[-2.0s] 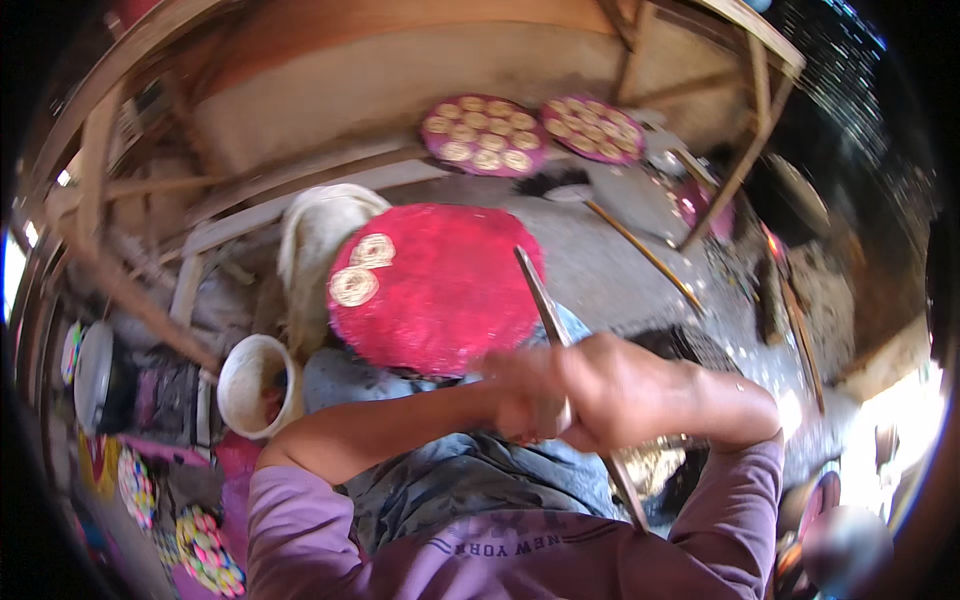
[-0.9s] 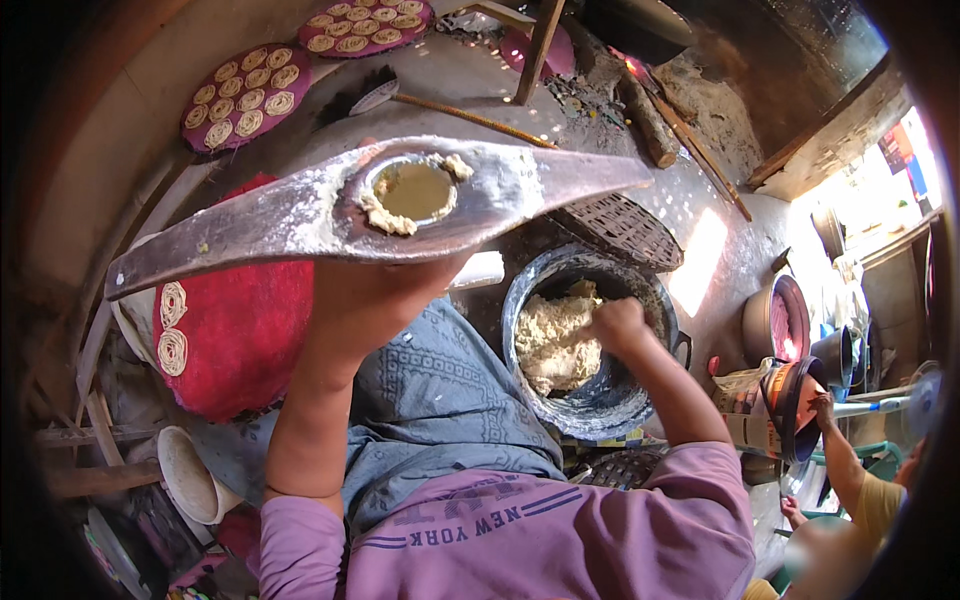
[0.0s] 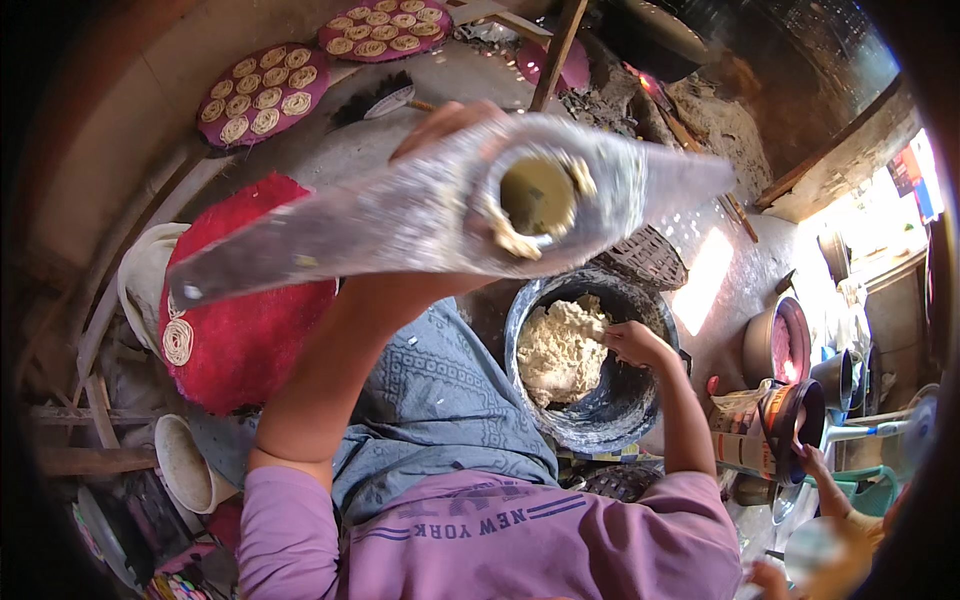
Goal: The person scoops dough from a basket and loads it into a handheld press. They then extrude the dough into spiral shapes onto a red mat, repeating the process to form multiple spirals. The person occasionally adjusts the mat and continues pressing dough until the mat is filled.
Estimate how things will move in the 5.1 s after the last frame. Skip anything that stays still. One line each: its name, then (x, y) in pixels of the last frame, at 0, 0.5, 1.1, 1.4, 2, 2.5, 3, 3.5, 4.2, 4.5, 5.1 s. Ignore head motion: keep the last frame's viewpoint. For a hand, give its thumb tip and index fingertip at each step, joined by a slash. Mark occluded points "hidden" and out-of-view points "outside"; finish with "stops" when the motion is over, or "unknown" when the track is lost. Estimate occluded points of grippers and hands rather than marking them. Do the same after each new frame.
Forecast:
dark wooden press body with brass cylinder: (528, 198) (569, 271) (558, 234) (551, 207) (500, 110) (238, 228) (248, 399) (246, 424) (195, 204) (165, 215) (174, 206)
pale wooden press plunger: (484, 276) (484, 276) (484, 276) (484, 276) (461, 316) (442, 347) (266, 299) (264, 357) (197, 163) (163, 180) (175, 171)
flat dough spatula: (605, 334) (663, 307) (658, 288) (641, 279) (586, 311) (616, 378) (616, 378) hidden hidden hidden hidden
left hand: (540, 229)/(527, 165) (581, 236)/(580, 228) (552, 210)/(547, 197) (572, 204)/(545, 176) (521, 108)/(488, 81) (248, 263)/(260, 237) (291, 401)/(267, 358) (289, 442)/(253, 375) (114, 211)/(120, 181) (89, 231)/(95, 206) (91, 227)/(98, 205)
right hand: (606, 341)/(609, 346) (683, 331)/(671, 314) (717, 346)/(703, 301) (691, 342)/(691, 299) (609, 346)/(607, 344) (492, 309)/(394, 375) (278, 430)/(235, 262) (254, 380)/(301, 370) (186, 148)/(239, 176) (159, 163)/(199, 184) (169, 155)/(206, 180)

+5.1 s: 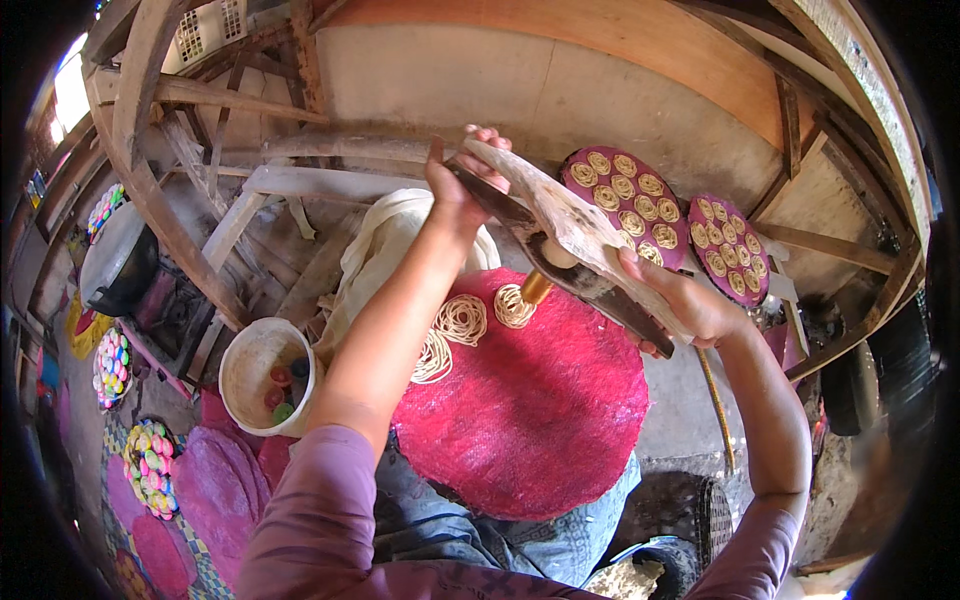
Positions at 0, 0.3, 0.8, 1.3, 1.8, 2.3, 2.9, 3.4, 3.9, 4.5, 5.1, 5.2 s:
dark wooden press body with brass cylinder: (555, 262) (566, 254) (575, 253) (586, 251) (604, 276) (588, 280) (616, 293) (619, 295) (631, 286) (644, 329) (642, 317) (646, 328)
pale wooden press plunger: (574, 228) (593, 230) (599, 231) (611, 230) (645, 241) (609, 251) (627, 267) (641, 274) (653, 267) (662, 306) (656, 287) (660, 302)
left hand: (429, 133)/(466, 134) (479, 133)/(526, 142) (549, 226)/(548, 252) (516, 248)/(511, 249) (474, 99)/(569, 100) (484, 159)/(530, 157) (510, 168)/(552, 168) (586, 253)/(592, 300) (581, 290)/(569, 281) (547, 190)/(590, 199) (549, 167)/(580, 179) (553, 181)/(582, 193)
right hand: (628, 248)/(608, 290) (641, 255)/(618, 305) (648, 261)/(613, 305) (656, 267)/(630, 309) (701, 278)/(649, 324) (665, 276)/(637, 327) (685, 292)/(661, 338) (690, 311)/(662, 341) (698, 308)/(671, 347) (708, 329)/(685, 381) (716, 326)/(694, 372) (720, 338)/(698, 383)

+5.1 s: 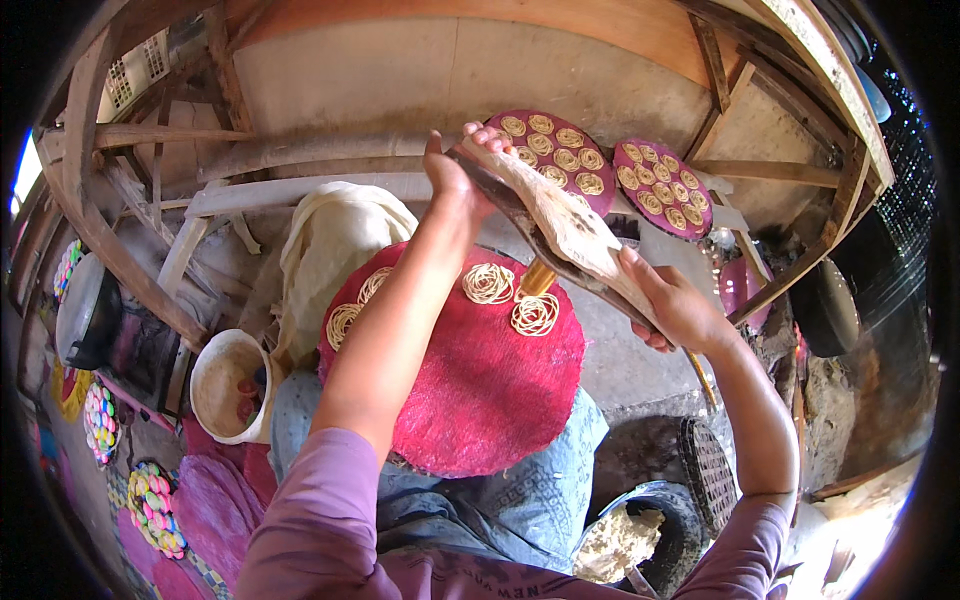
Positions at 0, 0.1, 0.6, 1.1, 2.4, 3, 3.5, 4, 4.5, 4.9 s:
dark wooden press body with brass cylinder: (552, 255) (559, 266) (576, 272) (578, 266) (454, 274) (469, 278) (478, 263) (477, 250) (462, 289) (446, 545)
pale wooden press plunger: (573, 228) (580, 242) (603, 251) (605, 247) (474, 244) (492, 251) (499, 243) (501, 234) (493, 274) (415, 561)
left hand: (443, 134)/(469, 138) (448, 146)/(473, 150) (554, 225)/(562, 245) (552, 235)/(545, 270) (334, 181)/(353, 187) (362, 173)/(379, 187) (456, 233)/(470, 255) (450, 244)/(444, 252) (418, 343)/(414, 295) (481, 532)/(490, 518)
right hand: (628, 249)/(623, 303) (636, 260)/(631, 314) (649, 279)/(633, 318) (647, 276)/(632, 309) (508, 238)/(542, 299) (527, 256)/(547, 292) (546, 256)/(546, 286) (546, 248)/(544, 269) (548, 309)/(541, 319) (454, 510)/(472, 489)

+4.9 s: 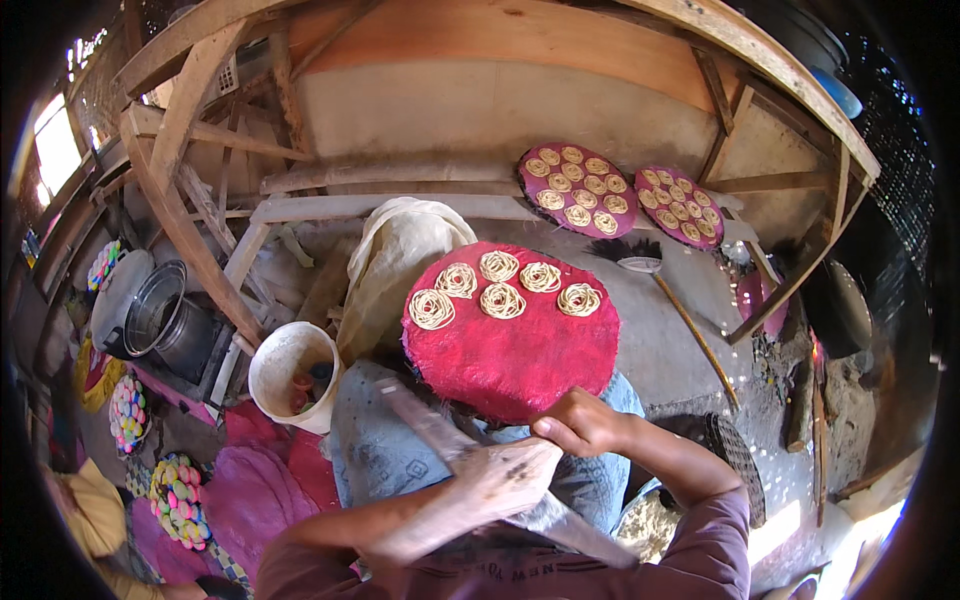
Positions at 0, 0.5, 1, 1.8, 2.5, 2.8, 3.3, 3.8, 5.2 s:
dark wooden press body with brass cylinder: (510, 492) (633, 479) (662, 460) (718, 372) (764, 391) (739, 400) (592, 360) (433, 298) (343, 354)
pale wooden press plunger: (495, 483) (691, 461) (792, 473) (729, 430) (729, 430) (729, 430) (729, 430) (729, 430) (502, 472)
flat dough spatula: (675, 566) (675, 566) hidden hidden (717, 533) (777, 488) (675, 422) (459, 290) hidden
left hand: (544, 473)/(549, 466) (628, 500)/(634, 489) (683, 487)/(693, 452) (724, 405)/(747, 362) (751, 390)/(763, 357) (741, 390)/(744, 370) (591, 322)/(585, 312) (448, 302)/(423, 265) (382, 373)/(377, 348)
right hand: (527, 438)/(536, 433) (659, 428)/(667, 403) (783, 505)/(775, 495) (694, 520)/(694, 521) (722, 549)/(714, 555) (779, 507)/(762, 514) (688, 433)/(682, 391) (526, 389)/(525, 335) (558, 416)/(473, 467)

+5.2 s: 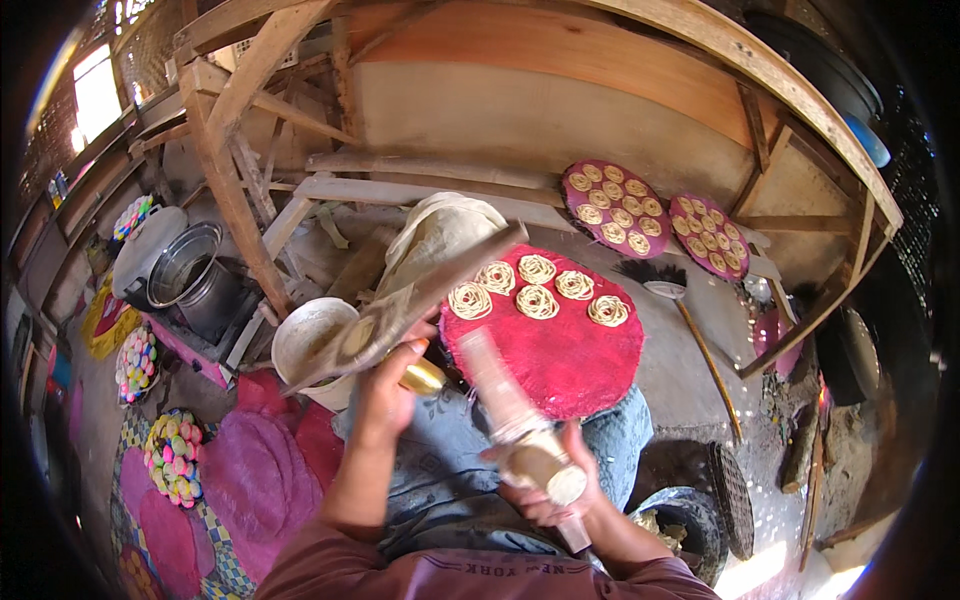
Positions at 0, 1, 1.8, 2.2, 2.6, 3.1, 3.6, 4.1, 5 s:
dark wooden press body with brass cylinder: (387, 327) (490, 397) (523, 280) (530, 273) (548, 300) (557, 288) (572, 285) (626, 285) (605, 298)
pale wooden press plunger: (533, 450) (555, 347) (536, 240) (545, 240) (557, 267) (583, 262) (599, 263) (670, 267) (653, 272)
left hand: (422, 350)/(421, 326) (448, 367)/(503, 302) (427, 184)/(461, 179) (428, 174)/(464, 171) (452, 198)/(490, 200) (527, 276)/(533, 298) (518, 305)/(512, 288) (545, 266)/(550, 244) (510, 117)/(591, 130)
right hand: (581, 413)/(494, 453) (627, 393)/(566, 437) (581, 250)/(575, 287) (587, 258)/(576, 278) (598, 292)/(595, 315) (623, 304)/(609, 326) (631, 305)/(624, 319) (710, 336)/(670, 332) (701, 318)/(643, 338)

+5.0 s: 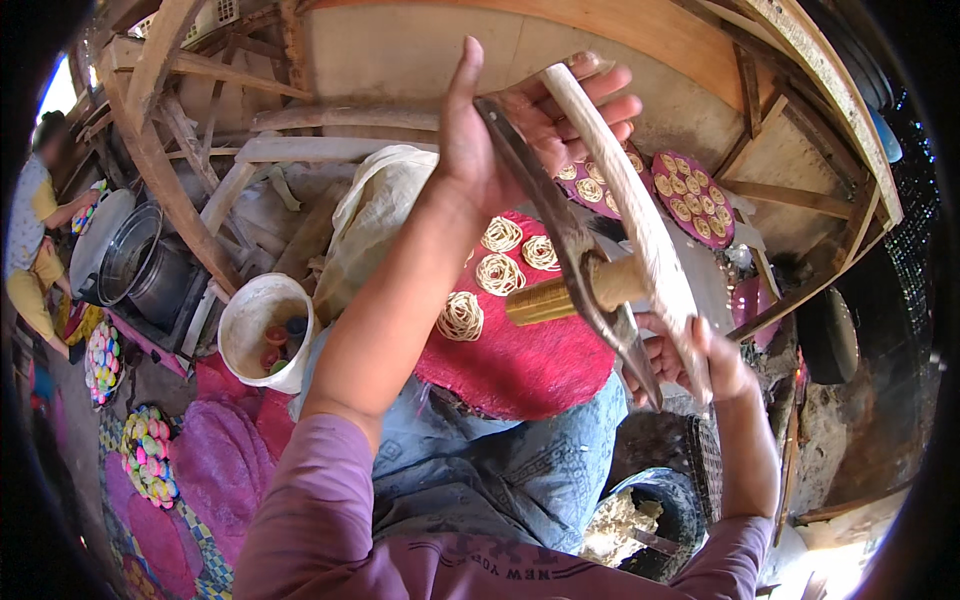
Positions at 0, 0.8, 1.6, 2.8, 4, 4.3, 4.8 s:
dark wooden press body with brass cylinder: (585, 288) (585, 263) (606, 271) (628, 295) (644, 299) (645, 296) (651, 287)
pale wooden press plunger: (653, 262) (606, 234) (636, 251) (653, 271) (669, 283) (670, 280) (682, 276)
left hand: (464, 50)/(575, 68) (482, 135)/(510, 139) (579, 234)/(571, 252) (543, 151)/(581, 171) (615, 249)/(613, 270) (613, 267)/(607, 287) (592, 290)/(589, 270)
right hand: (703, 317)/(628, 328) (647, 250)/(630, 301) (675, 291)/(645, 325) (691, 289)/(664, 339) (705, 318)/(678, 353) (705, 318)/(676, 347) (712, 317)/(683, 340)

